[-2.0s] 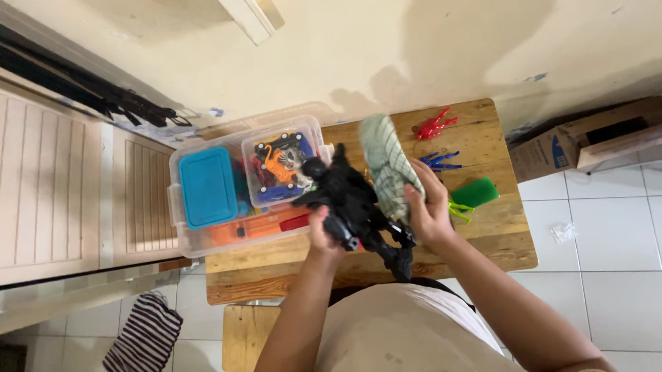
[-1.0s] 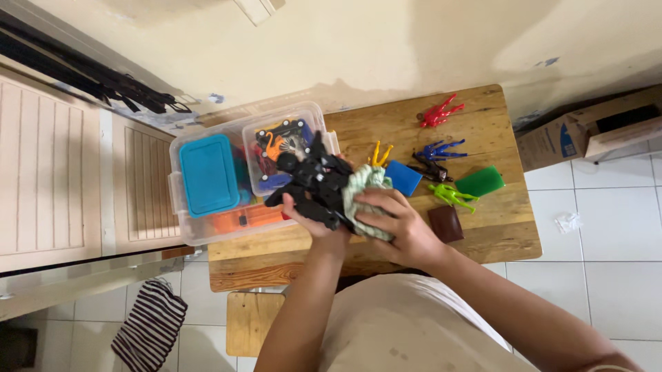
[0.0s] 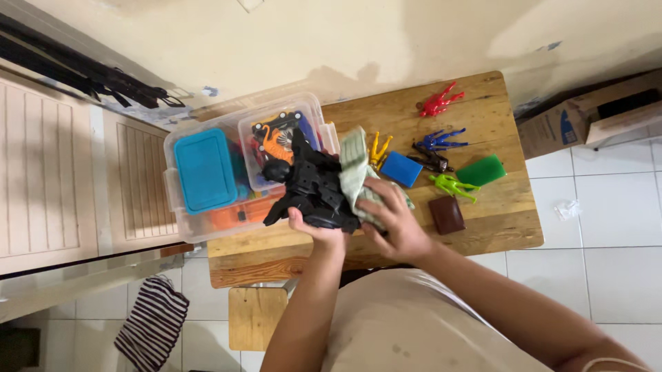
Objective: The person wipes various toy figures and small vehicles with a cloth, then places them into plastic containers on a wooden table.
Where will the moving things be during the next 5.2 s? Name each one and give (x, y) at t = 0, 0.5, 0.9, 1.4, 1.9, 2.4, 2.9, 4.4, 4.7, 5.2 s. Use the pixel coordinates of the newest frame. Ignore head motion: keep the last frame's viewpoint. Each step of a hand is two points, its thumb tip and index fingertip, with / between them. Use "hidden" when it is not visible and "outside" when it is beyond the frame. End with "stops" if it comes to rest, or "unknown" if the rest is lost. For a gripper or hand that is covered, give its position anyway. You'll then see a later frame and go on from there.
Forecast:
large black action figure: (316, 191) (315, 195) (331, 191) (298, 193) (287, 200) (282, 214) (278, 216) (296, 208) (289, 207) (285, 208)
green checked cloth: (362, 178) (419, 180) stops
left hand: (291, 210)/(307, 157) (255, 205)/(274, 161) (262, 191)/(299, 171) (234, 225)/(176, 198) (235, 228)/(217, 213) (246, 236)/(239, 222) (252, 231)/(242, 234) (291, 237)/(274, 210) (287, 230)/(277, 215) (290, 224)/(280, 212)
right hand: (366, 226)/(362, 203) (401, 234)/(403, 178) (382, 216)/(381, 184) (344, 186)/(340, 171) (320, 197)/(315, 176) (306, 220)/(298, 195) (295, 221)/(282, 198) (321, 204)/(326, 196) (318, 202)/(330, 198) (319, 214)/(336, 217)

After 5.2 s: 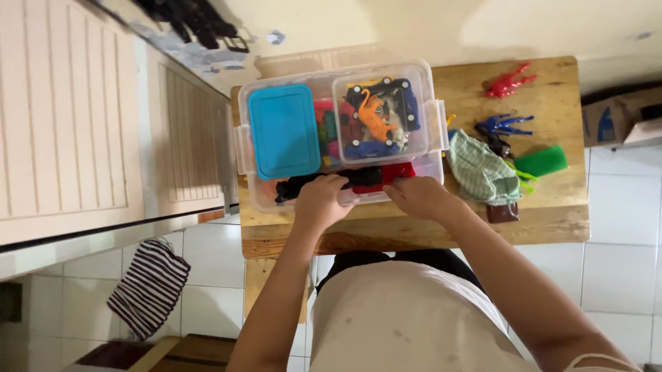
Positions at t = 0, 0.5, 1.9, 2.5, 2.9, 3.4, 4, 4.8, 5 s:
green checked cloth: (482, 169) (482, 169) (453, 206) (479, 214) (452, 209) (492, 186) (502, 175) (521, 189) (508, 199)
lime green action figure: (525, 179) (525, 179) (514, 170) (497, 175) (495, 186) (499, 187) (548, 188) (569, 194) (569, 196)
left hand: (356, 197)/(346, 182) (420, 203)/(411, 192) (448, 209)/(428, 199) (470, 199)/(461, 184) (484, 183)/(477, 177) (470, 171)/(475, 172) (520, 170)/(506, 163) (559, 198)/(526, 200) (555, 210)/(528, 209)
right hand: (386, 190)/(398, 196) (458, 199)/(451, 192) (503, 187)/(511, 169) (501, 190)/(492, 178) (453, 188)/(463, 172) (529, 170)/(522, 164) (521, 189)/(525, 179) (545, 170)/(542, 166) (525, 168)/(528, 178)

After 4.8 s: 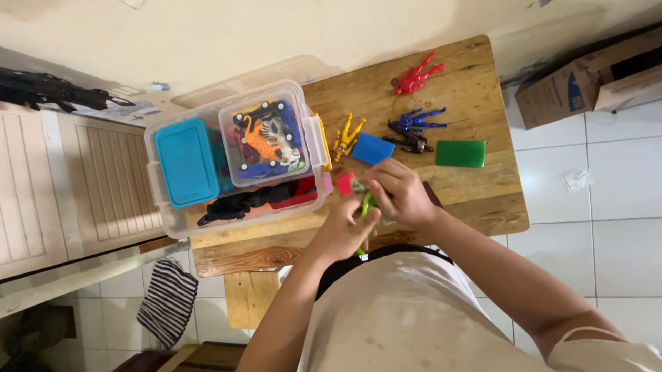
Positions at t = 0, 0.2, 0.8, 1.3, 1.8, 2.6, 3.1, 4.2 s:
green checked cloth: (374, 198) (391, 204) (367, 184) (349, 208) (360, 214) (360, 206) (360, 197) (347, 201)
lime green action figure: (366, 210) (374, 210) (349, 174) (329, 172) (319, 167) (338, 169) (340, 174) (257, 189)
left hand: (381, 210)/(377, 210) (390, 220)/(379, 218) (353, 178)/(357, 168) (317, 167)/(329, 147) (311, 166)/(310, 143) (328, 166)/(336, 143) (330, 174)/(346, 154) (244, 173)/(256, 163)
right hand: (368, 183)/(367, 179) (383, 175)/(393, 184) (377, 178)/(370, 170) (350, 212)/(346, 197) (364, 228)/(351, 204) (362, 219)/(354, 200) (357, 192)/(356, 181) (336, 212)/(337, 192)

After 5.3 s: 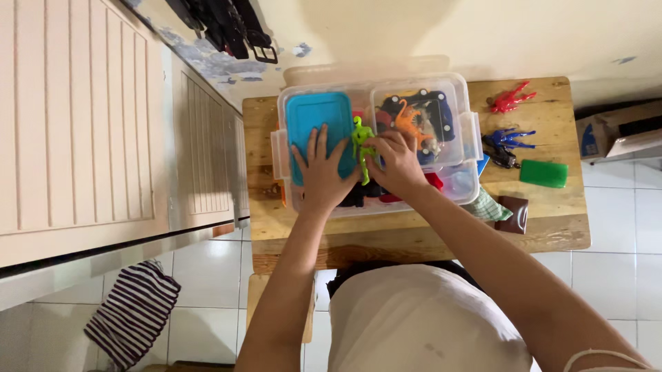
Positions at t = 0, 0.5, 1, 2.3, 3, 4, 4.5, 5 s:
green checked cloth: (486, 207) (486, 207) (486, 207) (486, 207) (497, 184) (490, 195) (524, 190) (504, 176)
lime green action figure: (363, 147) (368, 135) (359, 126) (353, 123) stops
red action figure: (509, 99) (509, 99) (509, 99) (509, 99) (509, 99) (505, 133) (491, 157) (480, 170)
blue action figure: (507, 137) (507, 137) (507, 137) (507, 137) (501, 135) (474, 160) stops
small black action figure: (501, 156) (501, 156) (501, 156) (501, 156) (495, 147) (478, 170) (478, 170) hidden
left hand: (358, 168)/(346, 140) (358, 168)/(344, 142) (355, 169)/(344, 142) (484, 203)/(479, 186) (506, 186)/(496, 178) (485, 190)/(474, 182) (518, 174)/(509, 170) (492, 179)/(487, 175)
right hand: (365, 156)/(365, 142) (367, 146)/(376, 134) (372, 157)/(367, 124) (493, 186)/(492, 177) (501, 154)/(504, 131) (510, 144)/(512, 124) (522, 172)/(506, 170) (501, 195)/(504, 179)

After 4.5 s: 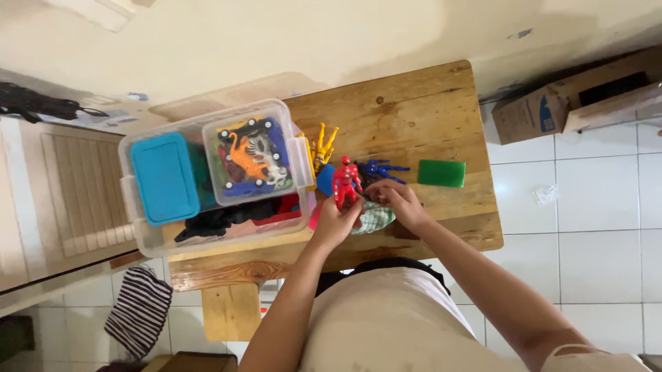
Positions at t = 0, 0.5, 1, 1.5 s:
green checked cloth: (374, 217) (354, 204) (297, 225) (307, 213)
red action figure: (345, 183) (317, 204) (318, 220) (319, 238)
left hand: (364, 202)/(362, 196) (311, 218)/(320, 210) (301, 227)/(328, 232) (298, 232)/(321, 238)
right hand: (378, 196)/(368, 193) (369, 218)/(370, 201) (314, 252)/(308, 236) (322, 211)/(329, 194)

